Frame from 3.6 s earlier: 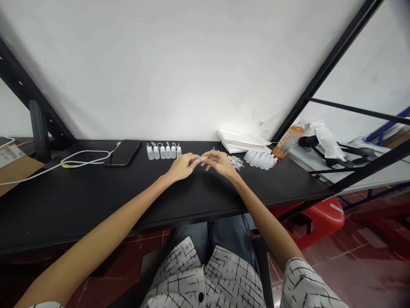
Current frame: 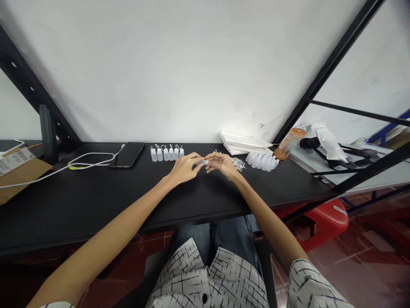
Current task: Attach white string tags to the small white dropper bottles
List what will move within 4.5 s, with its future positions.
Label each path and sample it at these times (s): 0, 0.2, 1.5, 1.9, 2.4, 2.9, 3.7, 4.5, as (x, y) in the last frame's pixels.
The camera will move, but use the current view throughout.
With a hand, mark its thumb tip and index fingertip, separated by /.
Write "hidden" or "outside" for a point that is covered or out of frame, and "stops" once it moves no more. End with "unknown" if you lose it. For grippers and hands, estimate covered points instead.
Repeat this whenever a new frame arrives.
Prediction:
left hand: (202, 164)/(206, 161) (201, 165)/(206, 162) (204, 166)/(204, 162) (141, 135)/(141, 124) (133, 150)/(132, 140) (194, 159)/(195, 157) (200, 171)/(202, 167) (199, 168)/(200, 166)
right hand: (206, 164)/(206, 160) (205, 165)/(205, 163) (207, 163)/(206, 162) (209, 161)/(209, 161) (209, 161)/(209, 161) (206, 162)/(206, 162) (204, 166)/(203, 166) (215, 155)/(213, 155)

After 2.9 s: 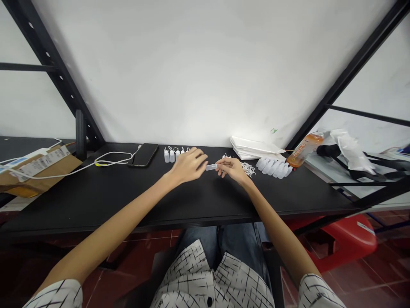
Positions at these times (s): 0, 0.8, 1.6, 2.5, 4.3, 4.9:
small translucent dropper bottle: (211, 167) (208, 172) (208, 169) (206, 169) hidden (203, 168)
white string tag: hidden hidden (212, 165) (209, 160) hidden (204, 165)
white dropper cap: hidden hidden (222, 162) (218, 170) (209, 169) (209, 168)
left hand: (205, 162)/(205, 160) (209, 174)/(211, 171) (209, 171)/(209, 169) (209, 173)/(210, 166) unknown
right hand: (216, 166)/(215, 166) (213, 170)/(212, 170) (224, 159)/(223, 159) (221, 167)/(219, 168) (208, 166)/(212, 173) (207, 167)/(209, 172)

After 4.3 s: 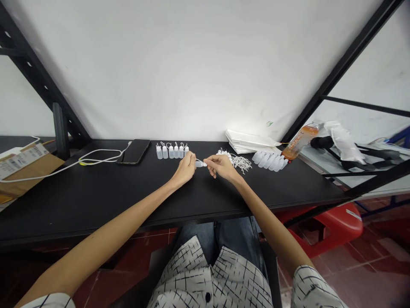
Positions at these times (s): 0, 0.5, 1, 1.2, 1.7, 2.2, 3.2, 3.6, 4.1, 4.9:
small translucent dropper bottle: hidden (199, 163) (198, 164) (199, 166) (198, 164) (200, 165) (199, 168) (199, 167) (199, 167) (202, 171)
white dropper cap: (204, 164) (205, 163) (205, 164) (205, 167) (205, 164) (205, 167) (203, 169) (204, 168) (204, 167) (205, 173)

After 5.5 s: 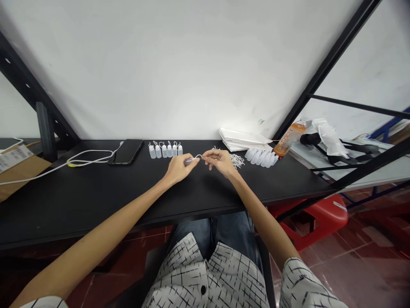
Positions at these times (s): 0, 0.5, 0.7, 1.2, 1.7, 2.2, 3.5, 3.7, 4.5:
small translucent dropper bottle: (190, 160) (188, 160) (187, 160) (188, 161) (189, 163) (192, 161) (186, 153) stops
white string tag: (199, 156) (197, 156) (197, 156) (198, 157) (198, 159) (198, 156) (186, 143) stops
white dropper cap: (196, 159) hidden hidden hidden hidden (196, 160) (185, 147) stops
left hand: (199, 159)/(193, 167) (197, 158)/(194, 166) (197, 159)/(193, 167) (197, 160)/(192, 168) (198, 160)/(193, 170) (193, 154)/(194, 166) (125, 155)/(130, 145) (125, 156)/(133, 143) (108, 148)/(114, 133)
right hand: (202, 158)/(203, 157) (202, 160)/(202, 159) (202, 160)/(202, 159) (201, 161)/(201, 160) (199, 164)/(200, 163) (202, 159)/(201, 158) (188, 144)/(186, 142) (191, 143)/(188, 141) (197, 141)/(195, 143)

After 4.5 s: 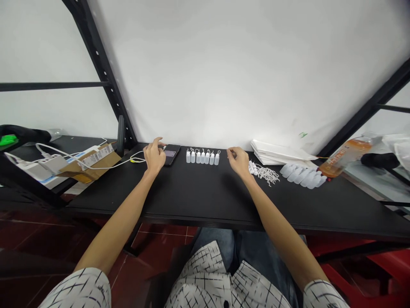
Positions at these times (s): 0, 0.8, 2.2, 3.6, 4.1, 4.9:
small translucent dropper bottle: hidden hidden (293, 170) (288, 158) (269, 154) (228, 170)
left hand: (158, 150)/(163, 139) (225, 180)/(224, 183) (218, 175)/(219, 180) (218, 175)/(219, 180) (217, 175)/(218, 180) (229, 172)/(230, 169)
right hand: (229, 151)/(227, 153) (239, 158)/(236, 159) (289, 169)/(293, 170) (292, 156)/(298, 161) (273, 154)/(278, 156) (234, 169)/(232, 169)

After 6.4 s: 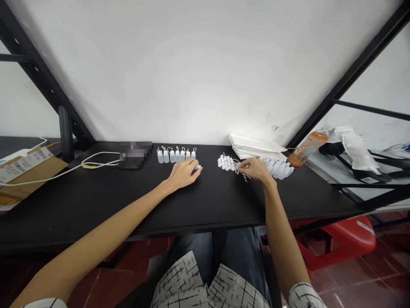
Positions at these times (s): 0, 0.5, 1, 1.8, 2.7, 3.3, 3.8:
small translucent dropper bottle: (197, 168) (197, 168) (197, 168) (199, 170) (203, 172) stops
white string tag: hidden (239, 168) (238, 165) (226, 172) (212, 173) (212, 180) (215, 180)
left hand: (200, 167)/(197, 168) (200, 167)/(197, 168) (200, 168)/(197, 169) (202, 172)/(202, 170) (206, 174)/(208, 169) (203, 178)/(210, 167) (204, 176)/(210, 163)
right hand: (240, 169)/(239, 170) (239, 170)/(239, 172) (241, 164)/(241, 166) (222, 164)/(221, 164) (209, 172)/(208, 172) stops

